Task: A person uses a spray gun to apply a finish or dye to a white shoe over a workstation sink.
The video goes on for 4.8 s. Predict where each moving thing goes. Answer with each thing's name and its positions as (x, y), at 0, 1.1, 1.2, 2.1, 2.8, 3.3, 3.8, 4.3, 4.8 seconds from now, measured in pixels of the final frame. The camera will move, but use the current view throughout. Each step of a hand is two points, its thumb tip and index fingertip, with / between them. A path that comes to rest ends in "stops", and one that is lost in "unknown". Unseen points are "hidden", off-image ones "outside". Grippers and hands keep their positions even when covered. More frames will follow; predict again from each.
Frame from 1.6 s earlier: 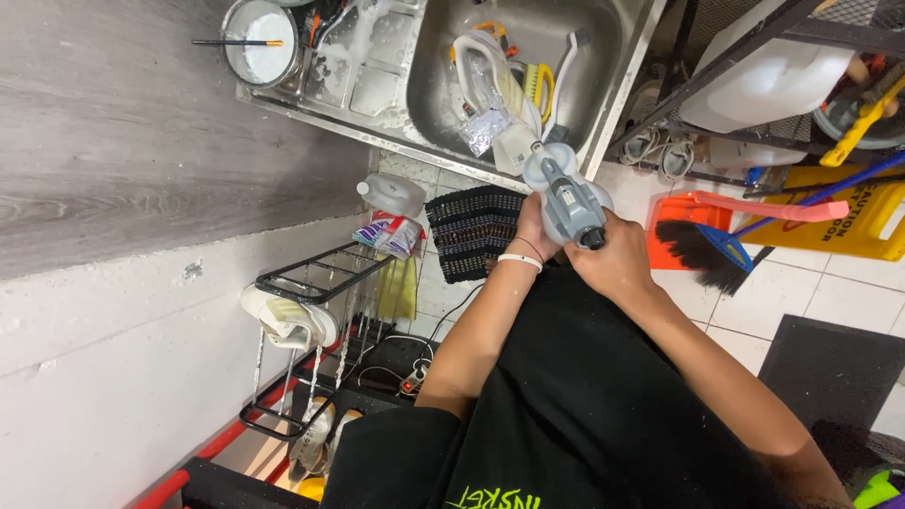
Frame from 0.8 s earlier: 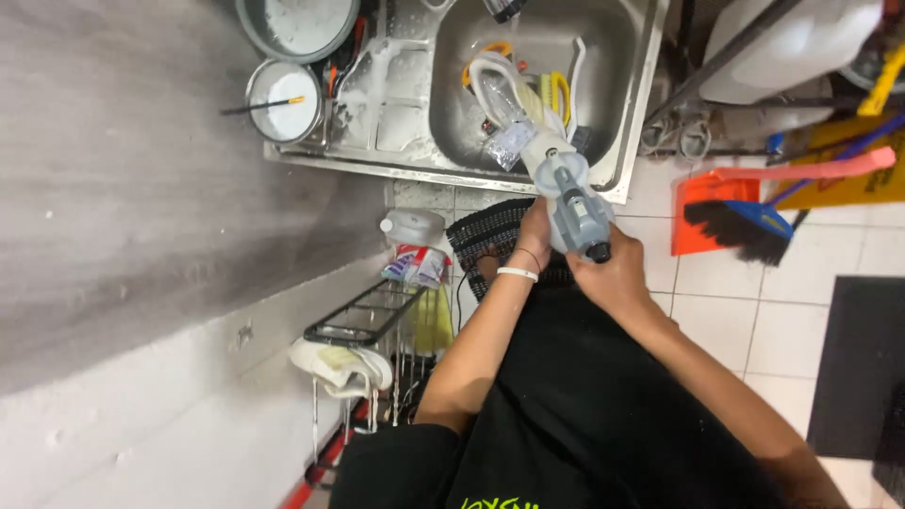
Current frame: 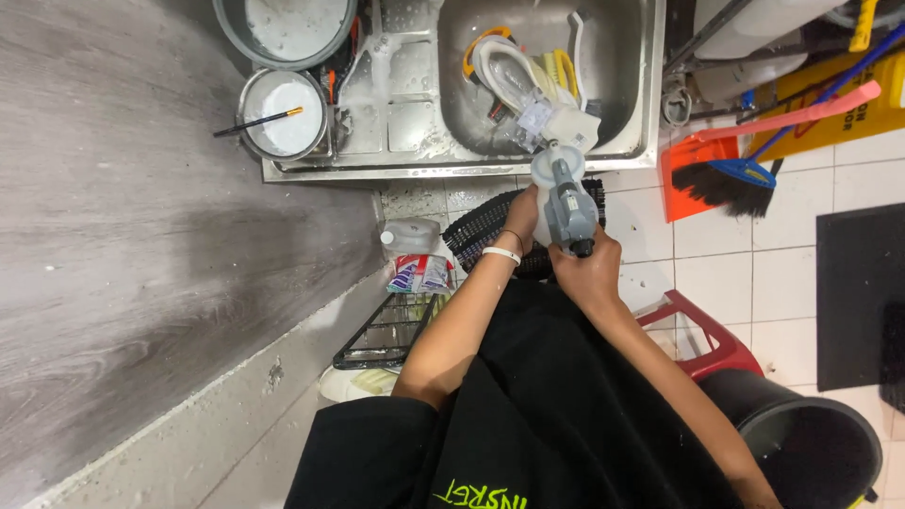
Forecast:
grey spray gun with white tank: (566, 204) (562, 177) (563, 175) (565, 172) (552, 183) (556, 185) (558, 186) (541, 191) (540, 186)
left hand: (541, 184)/(558, 194) (532, 163)/(545, 177) (533, 163)/(546, 177) (534, 163)/(551, 178) (529, 176)/(543, 191) (531, 181)/(546, 192) (528, 186)/(542, 193) (525, 178)/(539, 185) (525, 179)/(540, 186)
right hand: (564, 242)/(570, 251) (563, 217)/(567, 229) (563, 216)/(567, 226) (563, 211)/(567, 219) (558, 218)/(568, 232) (565, 221)/(575, 236) (568, 224)/(581, 242) (549, 223)/(560, 224) (542, 220)/(555, 213)

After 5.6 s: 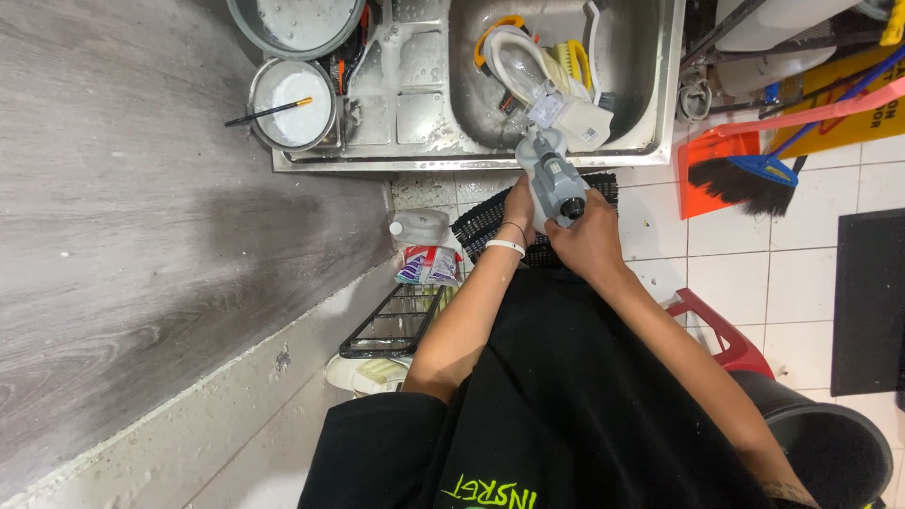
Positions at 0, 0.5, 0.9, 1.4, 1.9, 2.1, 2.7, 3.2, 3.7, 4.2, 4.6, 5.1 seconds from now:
grey spray gun with white tank: (553, 178) (559, 176) (558, 176) (577, 173) (576, 173) (569, 174) (564, 176) (584, 181) (584, 188) (587, 175) (580, 171) (588, 169)
left hand: (535, 175)/(549, 183) (537, 176)/(551, 184) (536, 173)/(549, 183) (551, 165)/(563, 175) (549, 164)/(561, 175) (547, 167)/(560, 177) (550, 173)/(563, 184) (551, 175)/(563, 183) (523, 192)/(534, 192) (465, 257)/(466, 258) (445, 295)/(443, 297) (445, 290)/(447, 290)
right hand: (555, 215)/(565, 214) (564, 215)/(572, 219) (564, 214)/(574, 218) (574, 216)/(585, 213) (575, 214)/(585, 210) (575, 217)/(583, 215) (574, 218)/(585, 213) (582, 220)/(593, 217) (589, 223)/(598, 221) (590, 216)/(602, 214) (581, 211)/(595, 208) (591, 207)/(604, 205)

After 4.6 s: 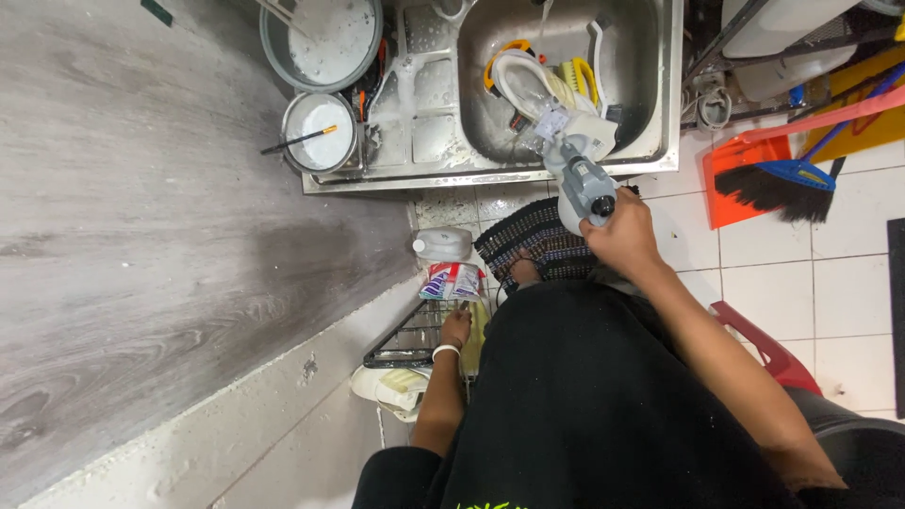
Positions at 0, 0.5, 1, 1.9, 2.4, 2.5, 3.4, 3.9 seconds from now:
grey spray gun with white tank: (583, 182) (590, 180) (599, 160) (610, 165) (596, 175) (593, 178) (659, 209) (654, 212)
left hand: (467, 310)/(465, 312) (466, 304)/(468, 305) (481, 324)/(483, 327) (489, 322)/(493, 320) (472, 312)/(475, 314) (471, 307)/(474, 310) (602, 71)/(612, 71) (494, 243)/(500, 244)
right hand: (586, 220)/(599, 217) (595, 216)/(609, 214) (608, 198)/(621, 195) (615, 204)/(631, 203) (601, 213)/(616, 206) (598, 217)/(613, 209) (655, 253)/(669, 241) (661, 242)/(684, 228)

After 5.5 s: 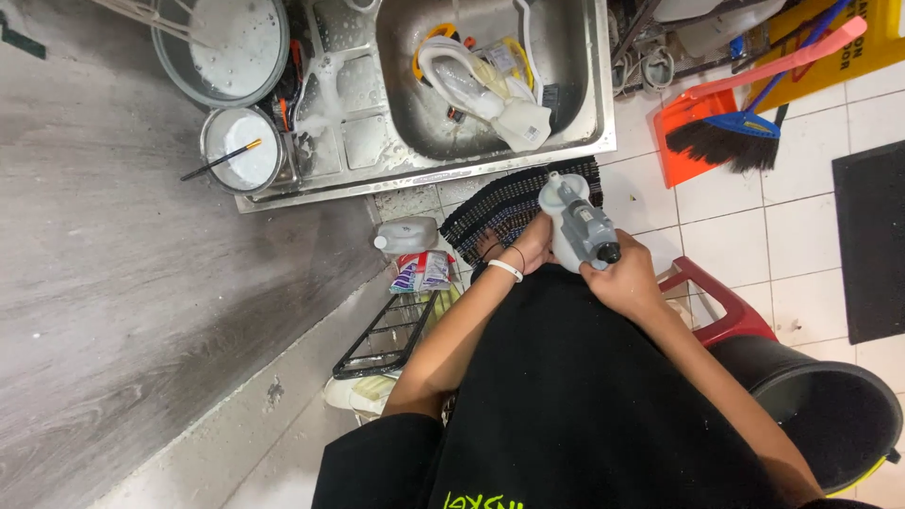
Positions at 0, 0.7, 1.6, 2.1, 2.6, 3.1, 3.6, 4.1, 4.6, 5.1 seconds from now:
grey spray gun with white tank: (578, 222) (566, 221) (555, 206) (558, 205) (557, 201) (560, 199) (572, 200) (577, 199) (570, 203) (587, 189)
right hand: (582, 260)/(598, 250) (574, 253)/(589, 250) (561, 237)/(579, 225) (568, 237)/(587, 226) (569, 232)/(584, 223) (568, 233)/(587, 215) (580, 232)/(599, 220) (584, 231)/(601, 225) (577, 234)/(595, 221) (593, 228)/(609, 217)

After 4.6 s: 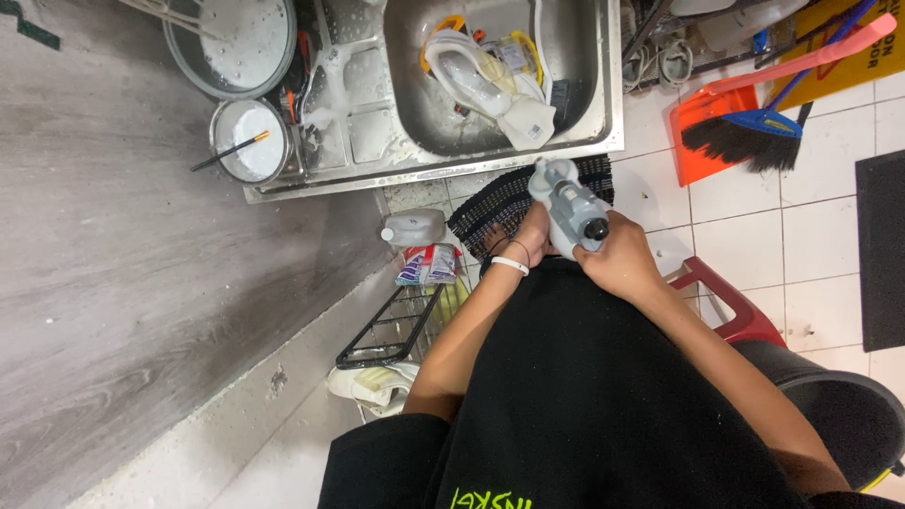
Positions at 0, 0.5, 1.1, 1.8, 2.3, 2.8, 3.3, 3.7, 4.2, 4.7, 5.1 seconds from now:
grey spray gun with white tank: (571, 206) (589, 193) (599, 197) (598, 185) (596, 178) (584, 163) (597, 164) (600, 169) (610, 173) (605, 175) (589, 170)
right hand: (576, 239)/(596, 226) (593, 233)/(611, 221) (604, 234)/(622, 226) (603, 225)/(617, 218) (604, 213)/(617, 208) (594, 202)/(607, 200) (605, 203)/(618, 203) (607, 203)/(618, 205) (621, 214)/(630, 220) (615, 218)/(627, 218) (603, 208)/(615, 207)

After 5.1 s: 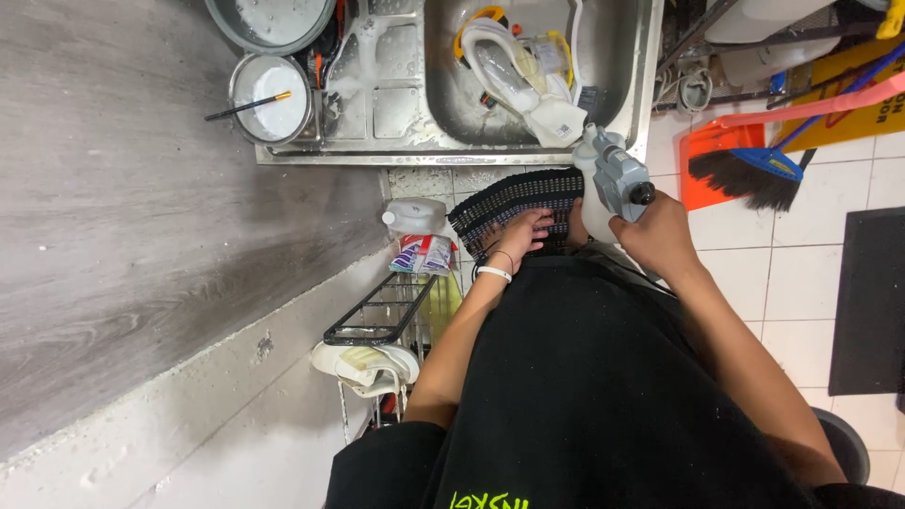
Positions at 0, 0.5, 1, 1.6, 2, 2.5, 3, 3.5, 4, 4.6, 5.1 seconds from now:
grey spray gun with white tank: (614, 177) (599, 167) (584, 173) (581, 180) (592, 174) (591, 186) (596, 185) (600, 188) (600, 178) (589, 182) (585, 168)
left hand: (536, 212)/(549, 211) (464, 258)/(466, 257) (462, 277)/(466, 278) (460, 284)/(464, 286) stops
right hand: (622, 216)/(633, 217) (611, 209)/(624, 212) (595, 207)/(609, 211) (592, 210)/(604, 212) (596, 215)/(610, 210) (597, 224)/(612, 219) (605, 223)/(617, 222) (614, 221)/(621, 233) (610, 218)/(615, 233) (604, 223)/(615, 231) (596, 201)/(603, 221)

